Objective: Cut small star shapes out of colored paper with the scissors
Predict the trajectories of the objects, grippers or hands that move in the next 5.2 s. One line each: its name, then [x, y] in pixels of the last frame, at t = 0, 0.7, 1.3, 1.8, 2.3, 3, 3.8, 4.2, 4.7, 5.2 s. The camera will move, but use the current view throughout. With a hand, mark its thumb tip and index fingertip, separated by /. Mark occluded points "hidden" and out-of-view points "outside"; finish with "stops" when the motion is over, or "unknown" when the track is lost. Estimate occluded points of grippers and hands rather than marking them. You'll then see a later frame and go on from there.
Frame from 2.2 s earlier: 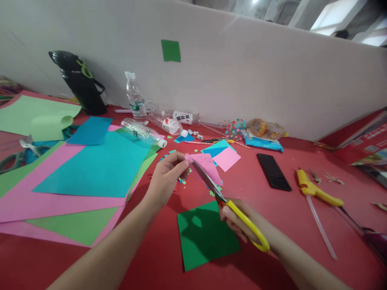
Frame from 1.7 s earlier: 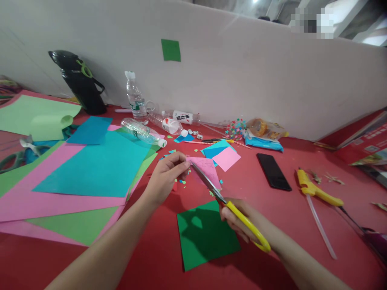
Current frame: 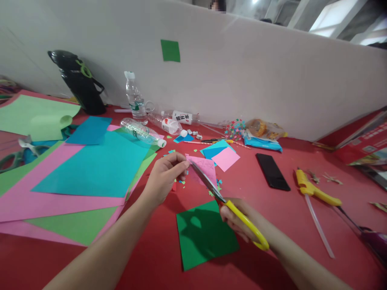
small pink paper with drawn stars: [203, 170] [204, 171] [207, 171] [207, 171] [211, 165] [212, 163] [211, 165] [198, 175] [195, 170] [193, 170]
right hand: [216, 207]/[224, 220] [214, 206]/[224, 219] [216, 206]/[223, 220] [216, 206]/[222, 219] [213, 205]/[218, 222] [216, 205]/[217, 222] [213, 205]/[223, 220] stops

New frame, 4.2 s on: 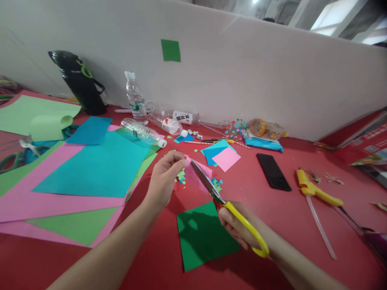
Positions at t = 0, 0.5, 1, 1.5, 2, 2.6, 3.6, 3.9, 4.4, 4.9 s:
left hand: [186, 160]/[186, 165] [187, 159]/[188, 162] [189, 160]/[189, 165] [189, 162]/[188, 168] [189, 162]/[188, 169] [189, 162]/[188, 168] [189, 162]/[187, 167] [189, 162]/[187, 168] [192, 166]/[190, 172] [191, 166]/[188, 172]
right hand: [211, 210]/[222, 223] [212, 207]/[221, 222] [217, 208]/[224, 221] [220, 209]/[227, 222] [221, 209]/[224, 223] [215, 211]/[227, 221] [216, 207]/[224, 220] [219, 208]/[224, 220] [222, 211]/[232, 220] [218, 209]/[231, 220]

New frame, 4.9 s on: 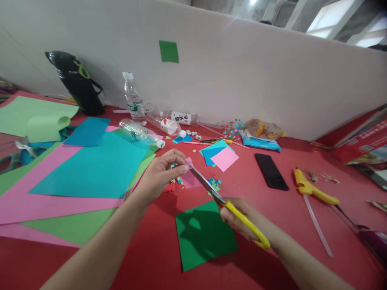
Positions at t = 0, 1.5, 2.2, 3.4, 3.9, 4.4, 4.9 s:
yellow-handled scissors: [225, 204] [227, 203] [224, 204] [224, 204] [230, 192] [237, 183] [252, 173]
small pink paper with drawn stars: [191, 175] [199, 178] [201, 176] [200, 176] [199, 182] [211, 196] [223, 177]
tiny pink paper star: hidden hidden hidden [189, 163] [193, 167] [209, 178] hidden
left hand: [189, 166]/[186, 172] [192, 170]/[187, 175] [192, 166]/[184, 174] [191, 166]/[183, 175] [194, 168]/[190, 176] [206, 176]/[202, 184] [203, 186]/[205, 188]
right hand: [216, 209]/[229, 220] [218, 210]/[229, 220] [211, 209]/[222, 221] [213, 208]/[228, 219] [217, 196]/[224, 207] [224, 188]/[235, 199] [235, 177]/[246, 190]

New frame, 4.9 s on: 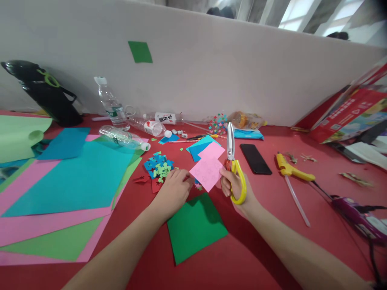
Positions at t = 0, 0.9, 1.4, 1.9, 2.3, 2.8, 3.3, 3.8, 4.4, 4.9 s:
yellow-handled scissors: [233, 164] [228, 168] [225, 170] [222, 174] [215, 181] [210, 190] [207, 194] stops
small pink paper with drawn stars: [207, 172] [200, 177] [196, 183] [195, 187] [178, 170] [152, 159] [159, 161] [166, 166] stops
left hand: [191, 183]/[194, 184] [195, 182]/[198, 174] [192, 188]/[192, 189] [193, 188]/[198, 185] [187, 172]/[185, 179] [165, 160]/[164, 166] [170, 162]/[171, 168] [178, 165]/[180, 170] stops
right hand: [219, 170]/[230, 181] [215, 177]/[219, 184] [213, 175]/[216, 183] [209, 183]/[217, 191] [204, 189]/[213, 196] [200, 201]/[215, 204] [199, 203]/[214, 209] [201, 199]/[208, 211] [202, 202]/[212, 211] [200, 200]/[212, 210]

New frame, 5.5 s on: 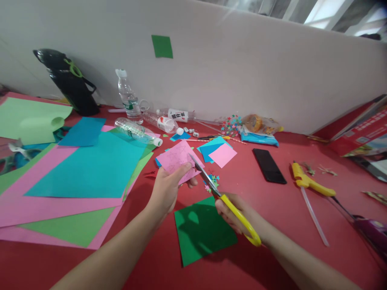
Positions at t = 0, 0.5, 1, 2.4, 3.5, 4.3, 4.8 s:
yellow-handled scissors: [221, 197] [223, 195] [224, 194] [224, 195] [224, 192] [206, 180] [216, 154]
small pink paper with drawn stars: [180, 162] [182, 163] [182, 164] [196, 164] [195, 163] [176, 161] [191, 179]
left hand: [192, 164]/[193, 170] [182, 156]/[178, 153] [186, 160]/[183, 151] [193, 163]/[196, 165] [192, 163]/[192, 168] [176, 159]/[177, 162] [193, 177]/[193, 182]
right hand: [212, 201]/[222, 214] [214, 201]/[221, 213] [214, 200]/[225, 211] [219, 196]/[218, 213] [212, 195]/[220, 210] [198, 178]/[206, 195] [203, 165]/[209, 172]

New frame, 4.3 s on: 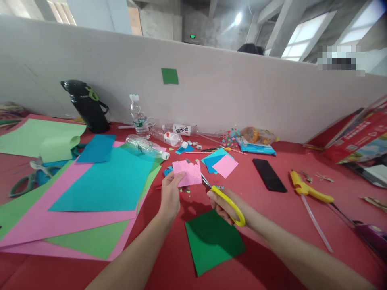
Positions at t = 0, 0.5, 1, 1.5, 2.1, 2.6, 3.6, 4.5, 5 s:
yellow-handled scissors: [214, 190] [222, 166] [231, 166] [228, 188] [231, 200] stops
small pink paper with drawn stars: [187, 173] [201, 189] [207, 177] [188, 166] [192, 169] stops
left hand: [187, 172]/[187, 174] [203, 188]/[203, 192] [207, 181]/[210, 180] [197, 171]/[196, 175] [198, 174]/[197, 181] [199, 174]/[198, 179] [198, 175]/[194, 183] [198, 176]/[194, 183] [199, 174]/[200, 177]
right hand: [207, 189]/[214, 205] [212, 176]/[217, 182] [216, 174]/[220, 185] [220, 196]/[228, 200] [226, 210]/[238, 216] [225, 211]/[238, 217] [224, 209]/[235, 217] [225, 207]/[235, 217] [222, 205]/[226, 219]

